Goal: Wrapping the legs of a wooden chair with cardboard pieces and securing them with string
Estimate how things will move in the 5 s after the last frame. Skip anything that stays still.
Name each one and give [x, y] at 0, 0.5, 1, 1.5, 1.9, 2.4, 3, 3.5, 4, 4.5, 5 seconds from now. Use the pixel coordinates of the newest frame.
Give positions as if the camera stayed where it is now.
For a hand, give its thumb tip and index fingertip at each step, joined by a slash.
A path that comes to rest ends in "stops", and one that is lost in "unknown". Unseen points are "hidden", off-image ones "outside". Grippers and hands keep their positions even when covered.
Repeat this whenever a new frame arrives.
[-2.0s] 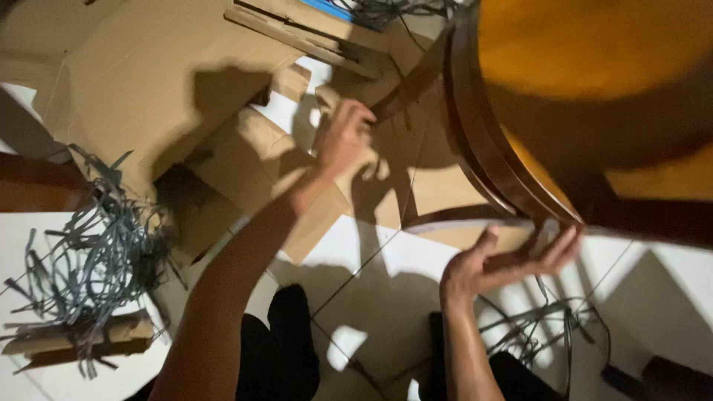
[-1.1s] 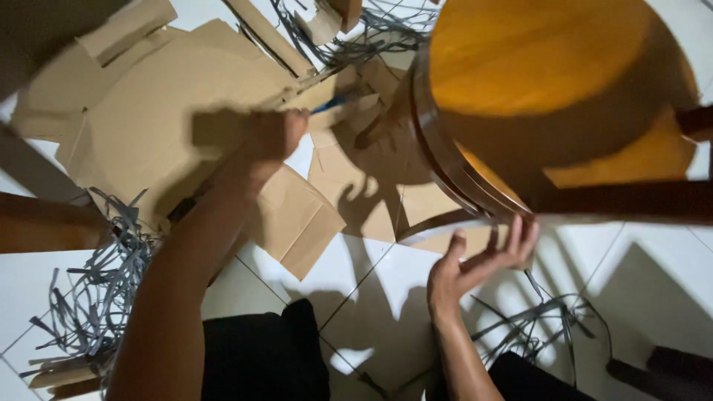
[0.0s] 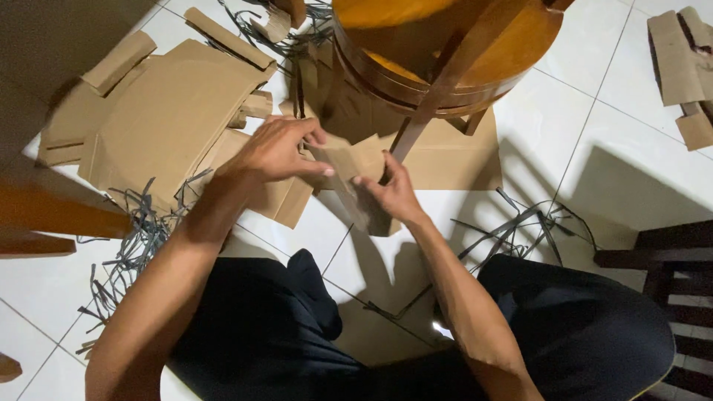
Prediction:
folded cardboard strip: [356, 180] [412, 148] [420, 130] [407, 139] [400, 148] [399, 143] [406, 134] [406, 135] [397, 151] [397, 154] [401, 142]
left hand: [326, 170]/[318, 142] [393, 131]/[402, 116] [404, 141]/[390, 115] [416, 141]/[400, 124] [420, 140]/[404, 124] [415, 148]/[405, 135] [423, 136]/[404, 124] [417, 144]/[393, 135] [416, 154]/[398, 141] stops
right hand: [351, 183]/[362, 162] [420, 151]/[443, 136] [416, 143]/[432, 131] [401, 143]/[419, 122] [402, 143]/[409, 127] [391, 151]/[415, 125] [395, 154]/[416, 139] [399, 146]/[410, 131] [403, 151]/[409, 138] [397, 164]/[404, 148] [387, 175]/[401, 163]

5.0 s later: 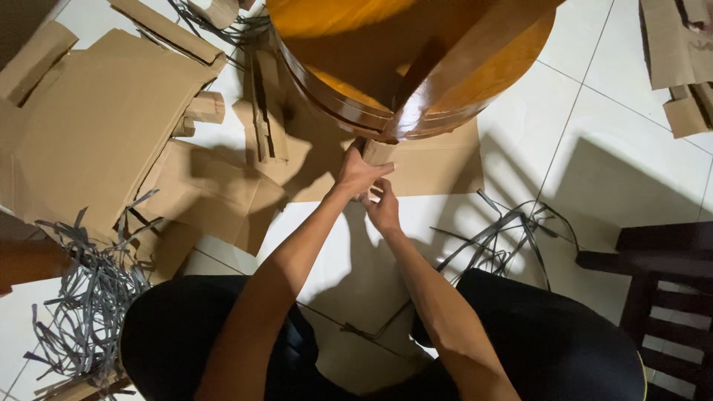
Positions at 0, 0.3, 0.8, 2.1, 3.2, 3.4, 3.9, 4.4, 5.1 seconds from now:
folded cardboard strip: [373, 165] [372, 167] [373, 166] [373, 163] [373, 162] [372, 166] [363, 166] [376, 154] [385, 151]
left hand: [390, 170]/[371, 153] [377, 185]/[349, 158] [378, 179]/[360, 162] [362, 173]/[358, 160] [364, 170]/[365, 158] [364, 171]/[363, 157] [301, 283]/[294, 270] [207, 269]/[200, 262] [134, 238]/[130, 240]
right hand: [360, 194]/[376, 179] [361, 191]/[371, 173] [364, 190]/[374, 164] [354, 164]/[363, 153] [371, 147]/[383, 128] [369, 149]/[384, 127] [371, 128]/[380, 123] [393, 119]/[411, 108] [409, 118]/[421, 131]

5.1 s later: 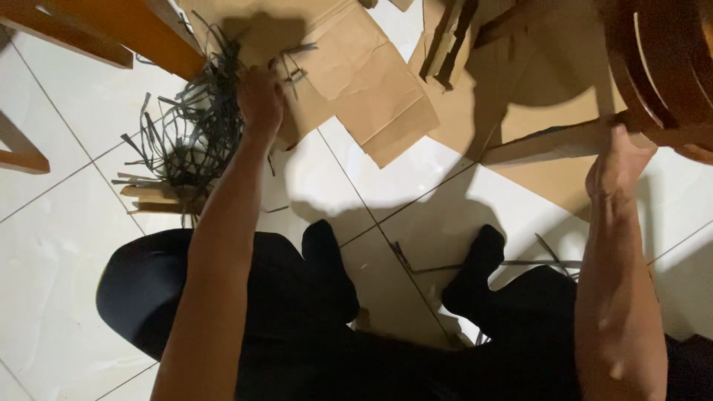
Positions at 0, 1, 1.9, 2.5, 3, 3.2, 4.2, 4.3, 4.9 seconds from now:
folded cardboard strip: [557, 145] [536, 148] [552, 147] [541, 145] stops
gray plastic string: hidden [568, 107] [570, 113] [602, 142] [594, 147] [581, 148] [597, 164] [592, 167] [595, 159]
left hand: [272, 85]/[268, 84] [586, 120]/[579, 108] [602, 139]/[580, 123] [569, 139]/[545, 124] [579, 141]/[563, 142] [556, 148]/[546, 149] [586, 164]/[607, 159] [578, 157]/[593, 153] [585, 153]/[578, 153]
right hand: [617, 127]/[625, 146] [553, 116]/[576, 100] [607, 119]/[597, 109] [622, 153]/[614, 150] [613, 162]/[607, 159] [597, 164]/[597, 155] [594, 163]/[588, 155] [595, 164]/[589, 155] [603, 159]/[593, 153]

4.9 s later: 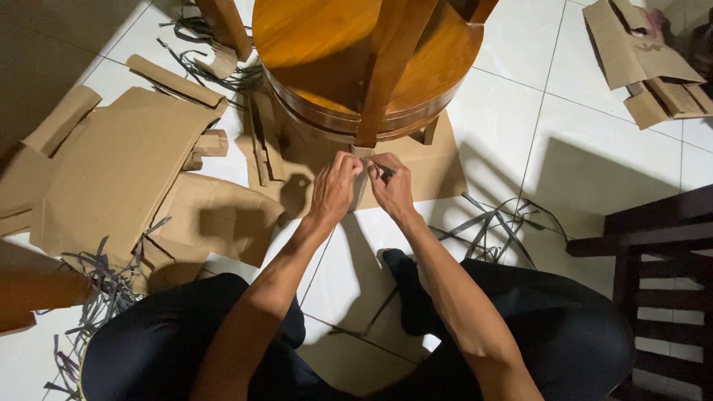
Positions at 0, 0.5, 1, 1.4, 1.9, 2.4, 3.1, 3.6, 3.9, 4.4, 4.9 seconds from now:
right hand: [370, 163]/[364, 163] [365, 172]/[362, 170] [366, 173]/[362, 169] [378, 162]/[370, 165] [392, 158]/[389, 156] [386, 145]/[387, 142] [375, 158]/[372, 150] [375, 154]/[376, 155] [377, 159]/[375, 162] [367, 169]/[364, 173] [372, 163]/[373, 167]

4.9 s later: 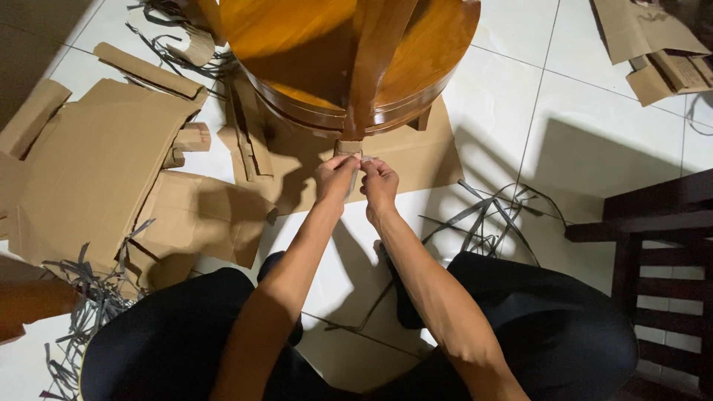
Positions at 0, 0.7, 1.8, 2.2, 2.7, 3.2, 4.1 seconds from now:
gray plastic string: hidden hidden hidden hidden hidden [136, 261] [278, 248]
left hand: [360, 157]/[358, 159] [357, 162]/[357, 158] [298, 239]/[292, 231] [208, 281]/[194, 286] [156, 276]/[149, 276] [156, 262]/[155, 267] [268, 257]/[264, 252]
right hand: [362, 160]/[363, 165] [363, 155]/[359, 164] [320, 209]/[322, 210] [245, 264]/[238, 266] [244, 266]/[236, 268] [245, 261]/[242, 263] [290, 207]/[281, 216]

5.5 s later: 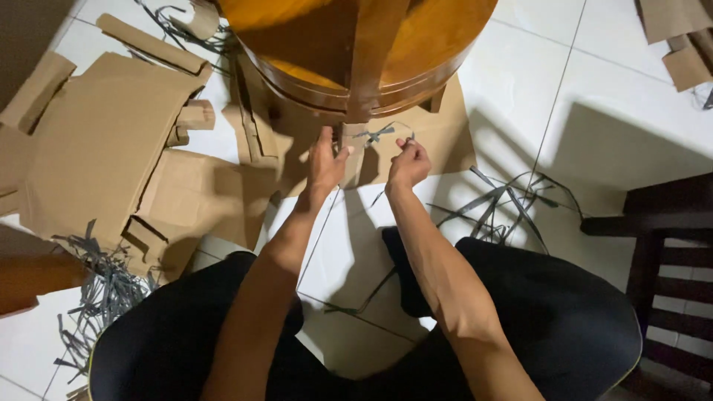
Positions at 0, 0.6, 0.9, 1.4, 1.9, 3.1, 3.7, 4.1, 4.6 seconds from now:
gray plastic string: [402, 145] [372, 179] [382, 181] [378, 175] [341, 168] [341, 167] [348, 163] [349, 156] [349, 156]
left hand: [349, 150]/[333, 129] [349, 153]/[335, 136] [342, 157]/[338, 137] [330, 146]/[331, 148] [329, 167]/[329, 169] [342, 176]/[343, 184] [337, 162]/[339, 165] [346, 162]/[346, 159] [350, 170]/[351, 158]
right hand: [412, 142]/[407, 139] [360, 157]/[359, 159] [352, 158]/[358, 147] [347, 155]/[352, 145] [357, 169]/[353, 173] [350, 170]/[351, 163] [355, 163]/[352, 165] [352, 163]/[357, 161] [353, 165]/[350, 165]

